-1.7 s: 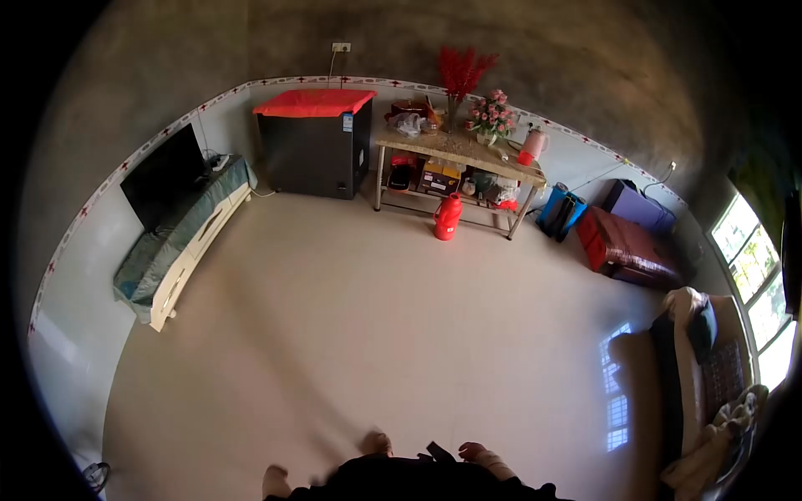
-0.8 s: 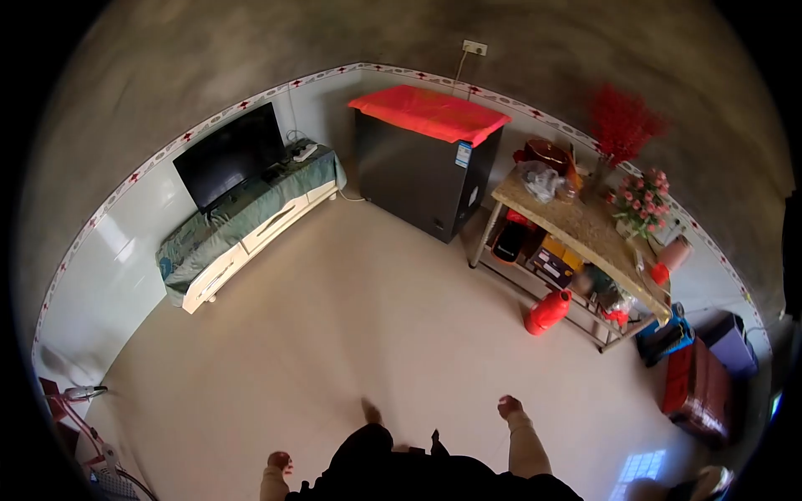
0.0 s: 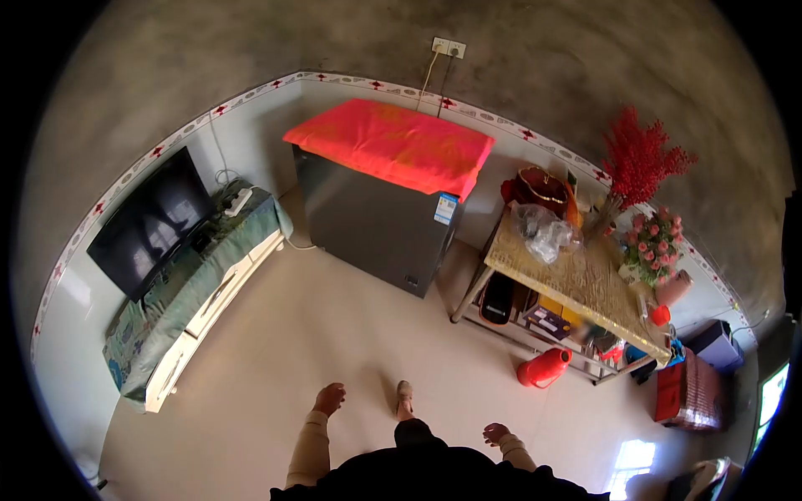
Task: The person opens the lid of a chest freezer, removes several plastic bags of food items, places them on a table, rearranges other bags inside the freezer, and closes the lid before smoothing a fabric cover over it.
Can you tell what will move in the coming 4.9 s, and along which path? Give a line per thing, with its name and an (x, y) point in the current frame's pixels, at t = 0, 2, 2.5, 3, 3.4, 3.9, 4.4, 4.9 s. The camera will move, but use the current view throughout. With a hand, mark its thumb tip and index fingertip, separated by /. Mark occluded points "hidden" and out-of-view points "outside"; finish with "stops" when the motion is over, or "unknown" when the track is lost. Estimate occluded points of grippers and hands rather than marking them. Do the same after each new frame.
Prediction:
chest freezer lid: (390, 153) hidden hidden (441, 89) (439, 85) (431, 70) (430, 72) (426, 75)
red and orange fabric cover: (391, 145) hidden hidden (444, 81) (450, 58) (451, 43) (456, 48) (447, 51)

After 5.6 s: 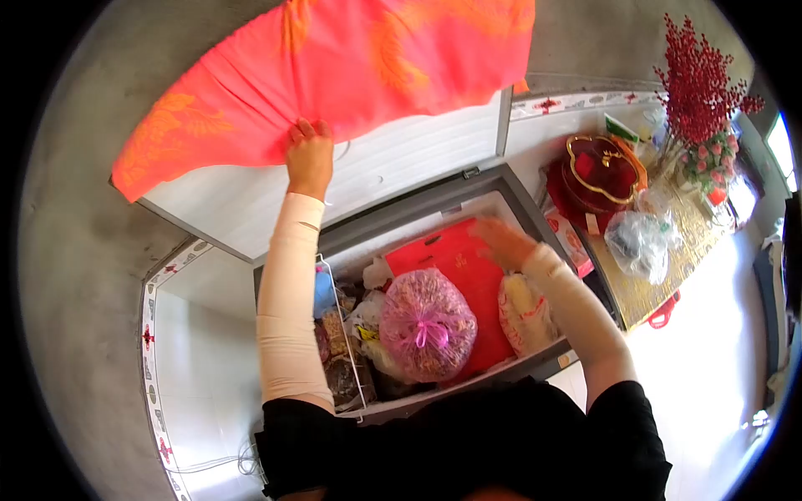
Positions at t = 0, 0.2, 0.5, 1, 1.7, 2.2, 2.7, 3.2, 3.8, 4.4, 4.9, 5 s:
red and orange fabric cover: (332, 73) (335, 80) (324, 96) (309, 103) stops
large knotted pink plastic bag of food: (427, 326) (427, 326) (427, 326) (431, 325) (424, 324) (426, 321) (431, 320) (606, 268) (650, 263) (642, 275) stops
left hand: (320, 136)/(314, 128) (338, 142)/(319, 133) (346, 133)/(327, 135) (432, 330)/(423, 308) (430, 333)/(430, 327) (421, 343)/(422, 333) (364, 366)/(365, 359) (403, 337)/(405, 331) (457, 330)/(454, 325) (459, 351)/(456, 342) (441, 364)/(436, 356) (438, 366)/(433, 362)
right hand: (482, 249)/(475, 230) (524, 314)/(521, 301) (550, 329)/(549, 319) (526, 345)/(525, 334) (452, 346)/(447, 324) (429, 325)/(422, 314) (440, 306)/(435, 292) (635, 256)/(639, 245) (668, 258)/(669, 253) (660, 279)/(670, 269) (548, 309)/(547, 293) (528, 317)/(533, 298)

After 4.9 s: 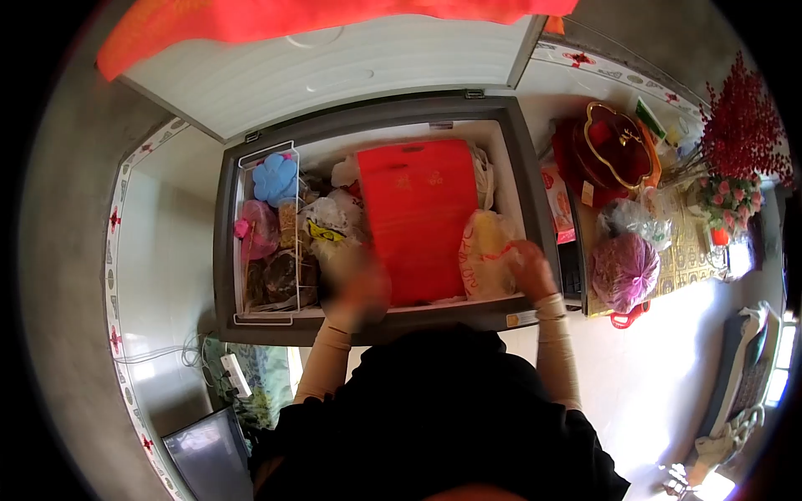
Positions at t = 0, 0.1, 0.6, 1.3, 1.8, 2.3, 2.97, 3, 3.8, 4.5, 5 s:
flat red package with gold lettering: (420, 222) (420, 222) (420, 222) (411, 222) (410, 220) (422, 214) (433, 205) (429, 209) (231, 203) (187, 248) (185, 255)
left hand: (383, 283)/(381, 273) (380, 283)/(376, 278) (379, 277)/(379, 271) (381, 273)/(381, 261) (378, 276)/(382, 264) (385, 240)/(384, 233) (417, 244)/(410, 228) (415, 242)/(409, 228) (211, 285)/(214, 267) (179, 319)/(184, 302) (180, 323)/(186, 308)
right hand: (512, 259)/(516, 241) (488, 261)/(500, 241) (496, 261)/(503, 258) (500, 263)/(509, 255) (503, 258)/(513, 245) (502, 257)/(515, 245) (500, 258)/(514, 249) (500, 259)/(514, 249) (497, 254)/(512, 249) (411, 290)/(414, 282) (403, 294)/(410, 285)

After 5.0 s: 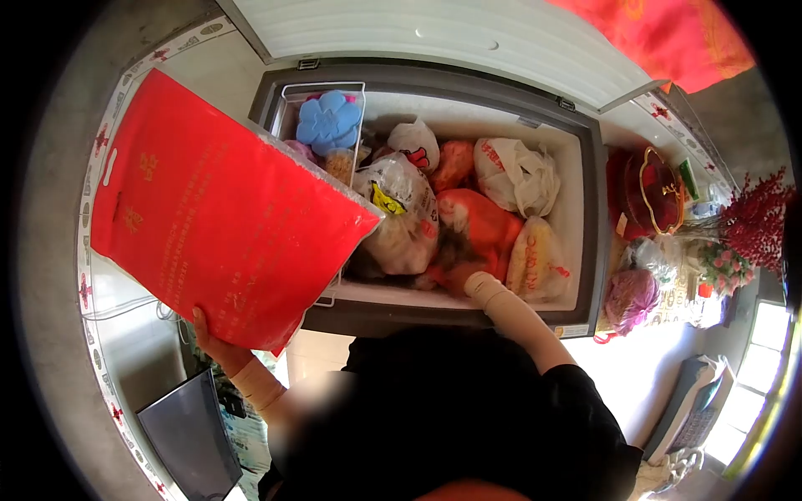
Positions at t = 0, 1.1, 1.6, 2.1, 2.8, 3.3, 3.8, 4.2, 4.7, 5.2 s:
flat red package with gold lettering: (226, 215) (218, 224) (216, 230) (209, 231) (205, 244) (194, 254) (196, 248) (203, 242) (211, 229) (216, 233)
white plastic bag with yellow and green print: (397, 215) (392, 215) (399, 214) (399, 216) (399, 213) (404, 217) (440, 225) (537, 233) (516, 233) (513, 233)
left hand: (194, 310)/(198, 282) (192, 314)/(198, 288) (193, 319)/(197, 294) (193, 319)/(196, 294) (188, 326)/(195, 305) (185, 337)/(191, 316) (184, 336)/(188, 311) (185, 325)/(190, 301) (184, 311)/(191, 286) (188, 308)/(190, 285)
right hand: (448, 283)/(453, 274) (394, 214)/(403, 177) (425, 188)/(423, 175) (437, 196)/(437, 183) (364, 205)/(384, 197) (401, 209)/(400, 200) (485, 218)/(478, 198) (585, 238)/(579, 211) (539, 248)/(530, 226) (524, 249)/(517, 231)

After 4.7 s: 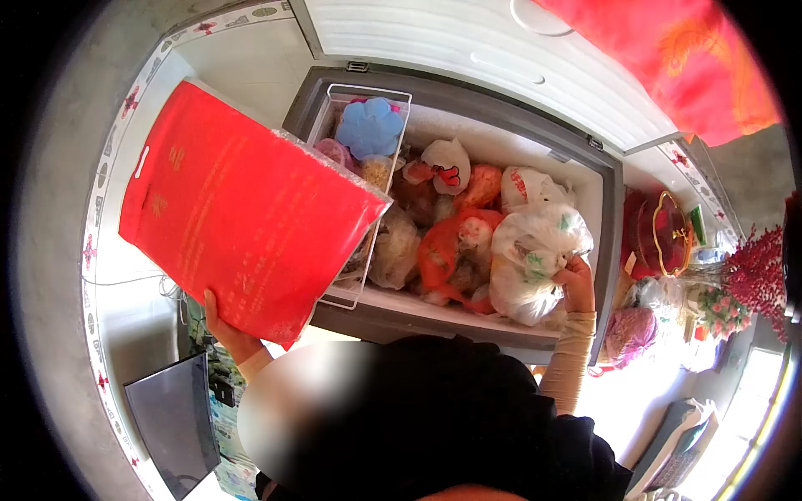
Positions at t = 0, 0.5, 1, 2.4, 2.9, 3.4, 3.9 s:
flat red package with gold lettering: (246, 213) (249, 218) (262, 209) (344, 173) (307, 203) (320, 197) (324, 192)
left hand: (206, 292)/(213, 268) (209, 290)/(213, 267) (224, 275)/(229, 257) (297, 219)/(294, 207) (258, 228)/(259, 219) (270, 217)/(256, 206) (261, 220)/(253, 213)
right hand: (560, 277)/(554, 255) (546, 277)/(541, 259) (542, 275)/(539, 264) (539, 276)/(536, 263) (529, 272)/(530, 268) (525, 272)/(531, 269) (523, 275)/(525, 275)

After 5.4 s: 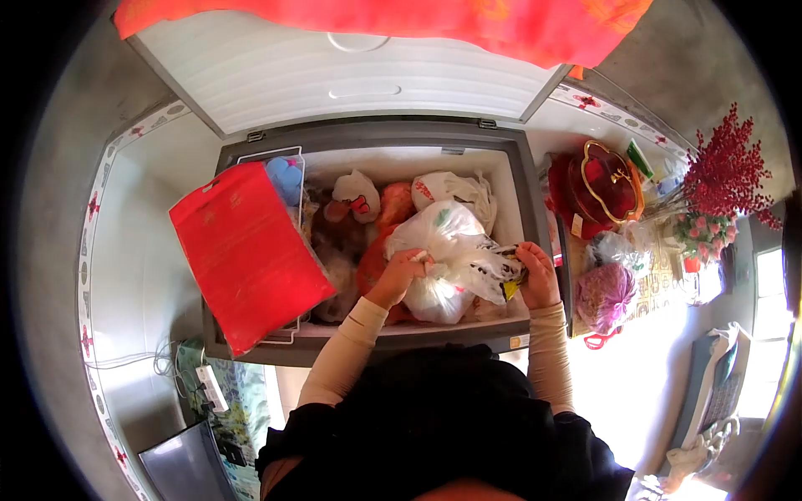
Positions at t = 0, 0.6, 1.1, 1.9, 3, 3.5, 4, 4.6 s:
white plastic bag with yellow and green print: (441, 259) (419, 261) (427, 258) (613, 278) (667, 289) (653, 290) (662, 279) (662, 279)
left hand: (424, 272)/(433, 266) (418, 291)/(424, 278) (421, 292)/(429, 277) (396, 302)/(402, 287) (493, 311)/(479, 302) (501, 319)/(484, 308) (481, 329)/(466, 320) (462, 336)/(452, 327)
right hand: (522, 250)/(517, 249) (432, 279)/(427, 271) (421, 277)/(411, 273) (658, 303)/(651, 269) (679, 275)/(677, 282) (663, 275)/(664, 281) (677, 264)/(686, 268) (626, 203)/(625, 197)

